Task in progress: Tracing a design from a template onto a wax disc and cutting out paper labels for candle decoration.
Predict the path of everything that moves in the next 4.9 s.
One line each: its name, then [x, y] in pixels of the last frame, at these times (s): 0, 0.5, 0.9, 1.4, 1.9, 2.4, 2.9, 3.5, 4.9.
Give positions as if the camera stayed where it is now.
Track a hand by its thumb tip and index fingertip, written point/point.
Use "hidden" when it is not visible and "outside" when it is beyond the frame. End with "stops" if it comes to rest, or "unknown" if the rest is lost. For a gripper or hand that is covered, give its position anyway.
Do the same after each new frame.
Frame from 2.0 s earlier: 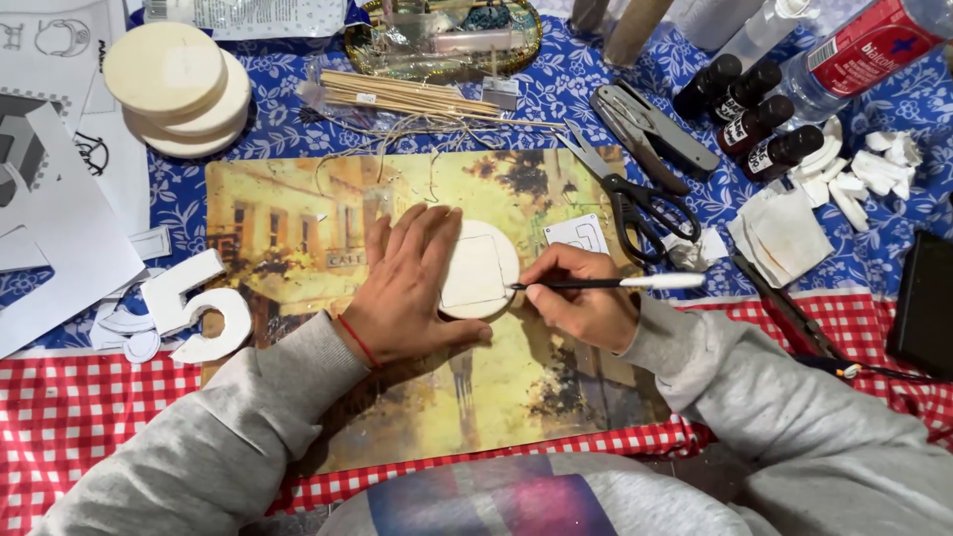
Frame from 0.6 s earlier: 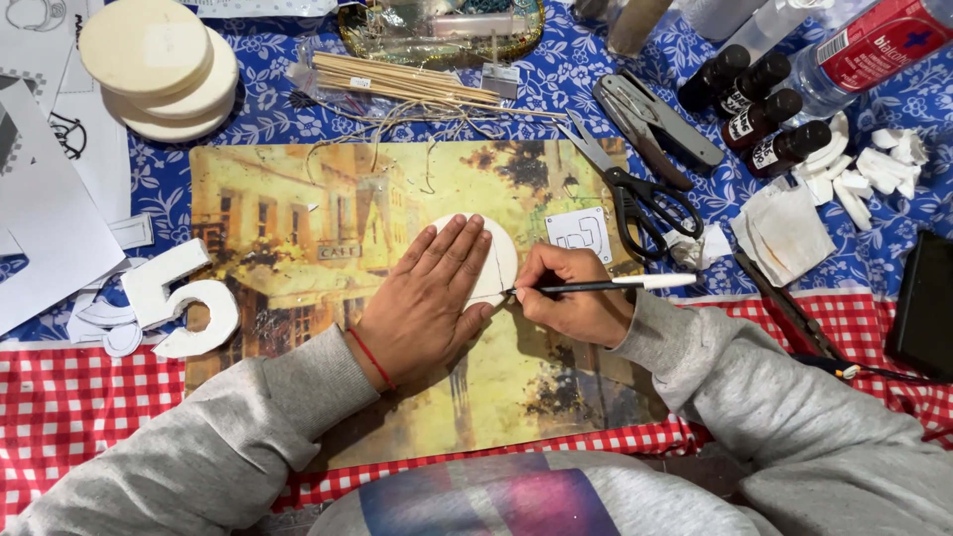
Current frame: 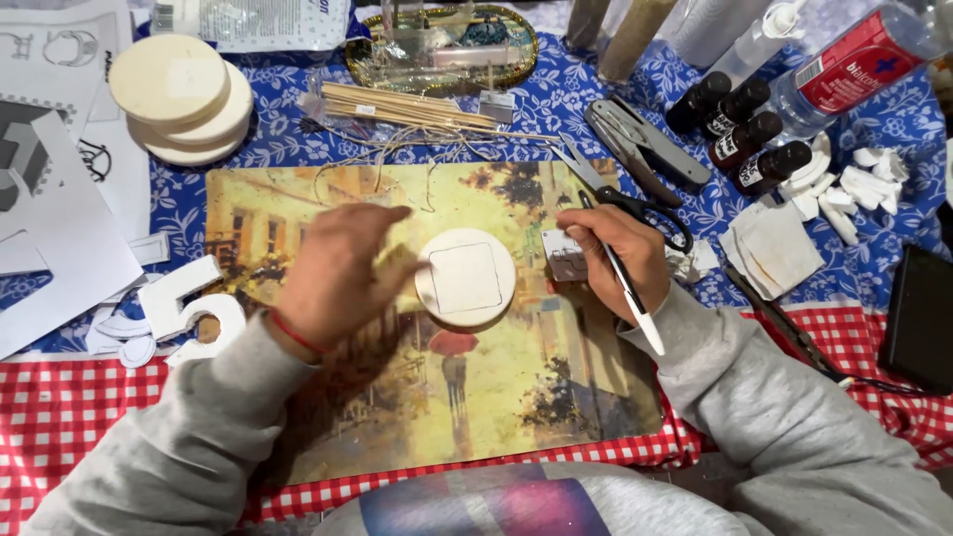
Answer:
black pen with white cap: [622, 278] [540, 286] [509, 249] [606, 269] [640, 255] [557, 295] [552, 298] [554, 306] [540, 295]
round white wax disc: [465, 277] [465, 277] [451, 231] [442, 222] stops
round white wax disc: [167, 79] [190, 67] [189, 62] [426, 283] [496, 317] [484, 306] stops
small square question-mark paper template: [566, 253] [566, 253] [566, 253] [579, 245] [566, 262] [501, 317] [507, 309] [503, 324] [497, 300]
left hand: [427, 274]/[402, 203] [265, 124]/[169, 16] [244, 89]/[167, 25] [467, 354]/[437, 229] [532, 387]/[505, 279] [522, 441]/[543, 399] [485, 361]/[499, 312] [482, 305]/[475, 263] [539, 396]/[513, 324]
right hand: [570, 227]/[565, 212] [503, 329]/[507, 240] [476, 286]/[483, 207] [580, 262]/[593, 226] [577, 228]/[597, 221] [509, 285]/[530, 266] [504, 279]/[526, 269] [519, 290]/[532, 283] [508, 295]/[528, 260]

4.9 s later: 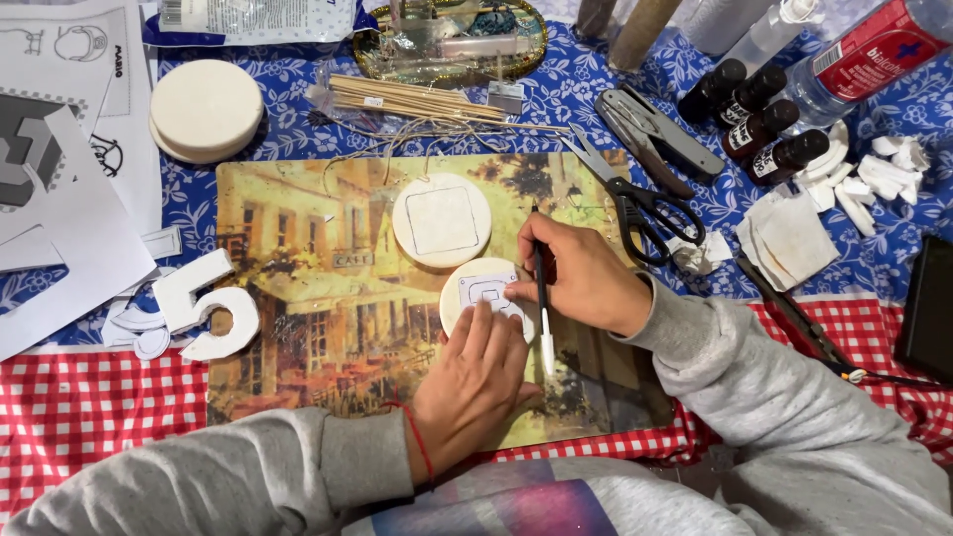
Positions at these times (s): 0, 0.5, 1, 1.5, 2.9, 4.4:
black pen with white cap: [542, 293] [634, 240] [555, 260] [547, 259] [556, 249] [563, 248]
left hand: [541, 397]/[515, 323] [569, 417]/[516, 304] [573, 424]/[520, 309] stops
right hand: [509, 293]/[530, 258] [574, 214]/[535, 229] [500, 279]/[490, 271] [495, 289]/[486, 285] [498, 269]/[493, 265] [505, 265]/[503, 263]

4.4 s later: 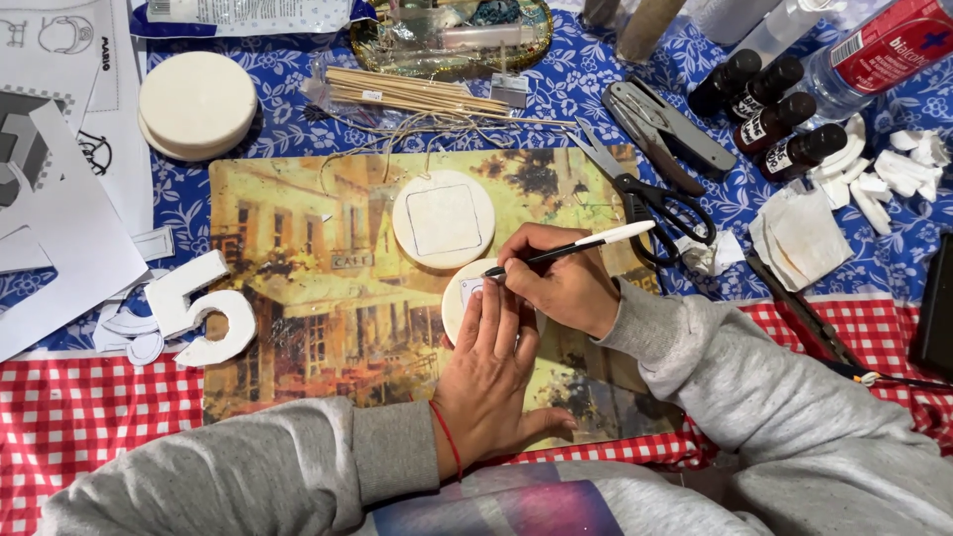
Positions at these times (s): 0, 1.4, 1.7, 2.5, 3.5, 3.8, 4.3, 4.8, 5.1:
black pen with white cap: [567, 249] [606, 234] [627, 267] [616, 262] [616, 265] [613, 276] [603, 250] [590, 258] [589, 259]
small square question-mark paper template: [482, 296] [496, 296] [511, 307] [512, 308] [505, 311] stops
left hand: [577, 424]/[521, 312] [539, 345]/[525, 311] [518, 329]/[524, 300] [524, 338]/[521, 307] [517, 331]/[517, 304] stops
right hand: [508, 266]/[506, 264] [542, 252]/[544, 256] [560, 265]/[556, 259] [547, 270]/[547, 264] [550, 275]/[551, 269] [549, 287]/[548, 278] [551, 291]/[549, 296] [541, 301]/[539, 303] [539, 302]/[539, 304]

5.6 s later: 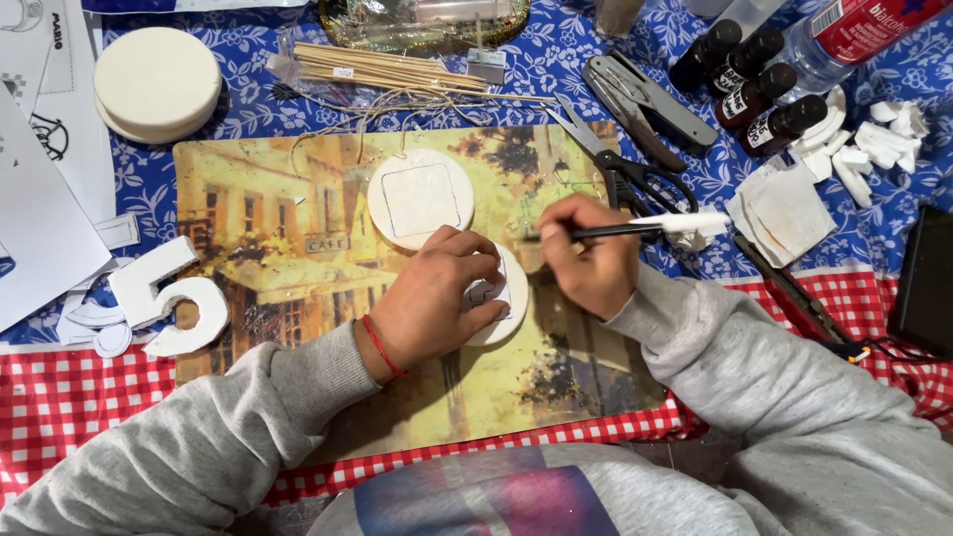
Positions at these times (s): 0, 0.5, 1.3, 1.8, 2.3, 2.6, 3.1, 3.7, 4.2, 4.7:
black pen with white cap: [625, 229] [640, 287] [573, 287] [614, 250] [303, 267] [192, 248] [83, 223] [354, 136] [460, 149] [348, 190]
small square question-mark paper template: [484, 293] [482, 296] [484, 296] [500, 304] hidden hidden hidden hidden hidden hidden
white paper sheet with cutouts: [36, 210] [36, 210] [36, 210] [36, 210] [36, 210] [36, 210] outside [192, 130] [292, 160] [282, 153]
left hand: [501, 310]/[495, 287] [498, 308]/[494, 288] [499, 309]/[496, 286] [507, 310]/[496, 297] [495, 299]/[513, 258] [504, 309]/[511, 272] [500, 310]/[508, 282] stops
right hand: [548, 226]/[547, 226] [593, 221]/[584, 200] [538, 258]/[518, 245] [549, 231]/[527, 216] [261, 270]/[250, 258] [166, 250]/[174, 246] [87, 229]/[88, 206] [325, 139]/[349, 123] [409, 126]/[385, 146] [335, 247]/[333, 244]

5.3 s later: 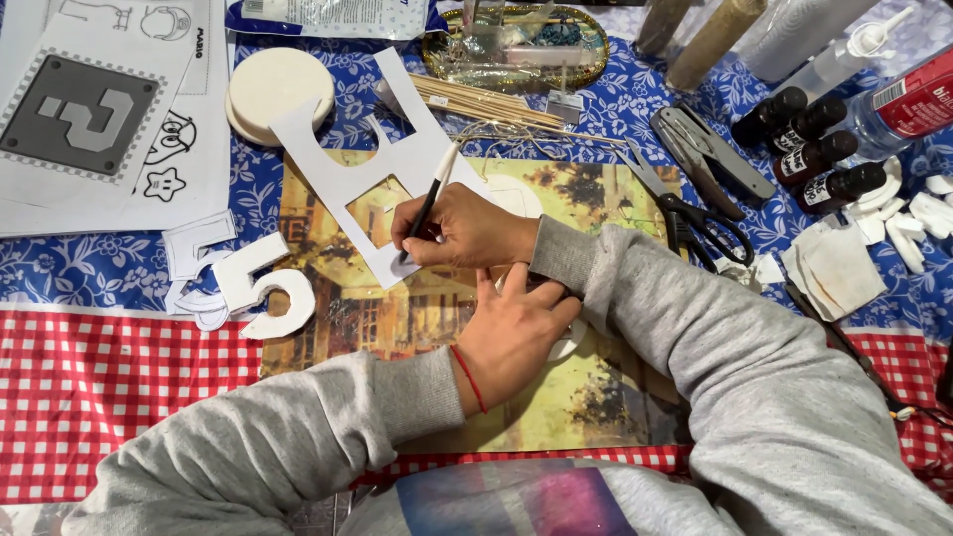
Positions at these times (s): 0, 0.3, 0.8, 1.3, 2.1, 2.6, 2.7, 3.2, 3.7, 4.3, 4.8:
black pen with white cap: [427, 203] [422, 198] [412, 195] [413, 202] [413, 198] [456, 180] [457, 187] [447, 207] [442, 200] stops
right hand: [407, 250]/[404, 246] [405, 251]/[407, 243] [396, 239]/[405, 241] [396, 242]/[401, 238] [401, 241]/[407, 238] [416, 207]/[411, 207] [422, 227]/[408, 220] [418, 245]/[413, 240] [421, 247]/[417, 240] [423, 241]/[423, 239] [422, 232]/[422, 229]

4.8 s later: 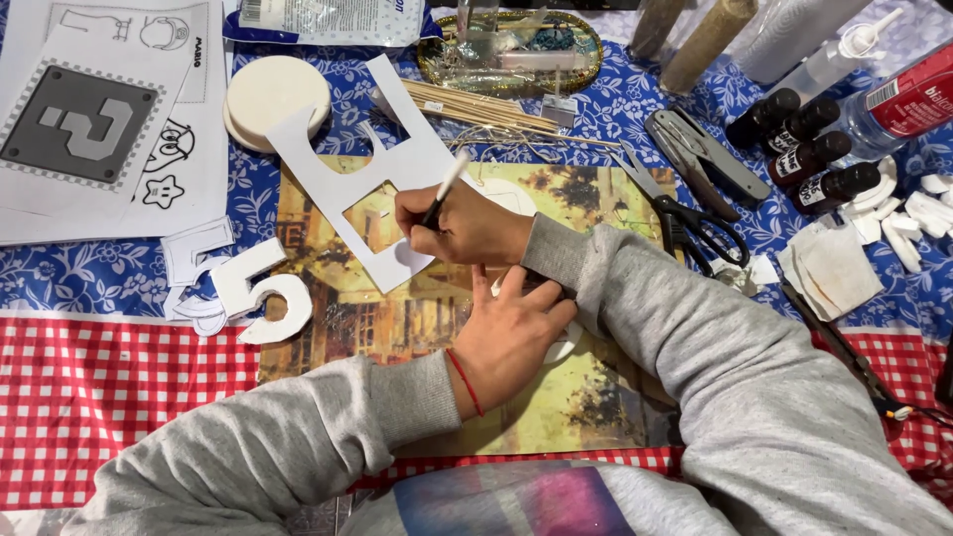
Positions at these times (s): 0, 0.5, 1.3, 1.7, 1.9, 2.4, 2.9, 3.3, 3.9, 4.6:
right hand: [418, 236]/[418, 233] [422, 235]/[422, 232] [411, 241]/[412, 237] [418, 233]/[416, 231] [418, 238]/[416, 235] [406, 252]/[409, 246] [412, 246]/[417, 244] [417, 240]/[419, 238] stops

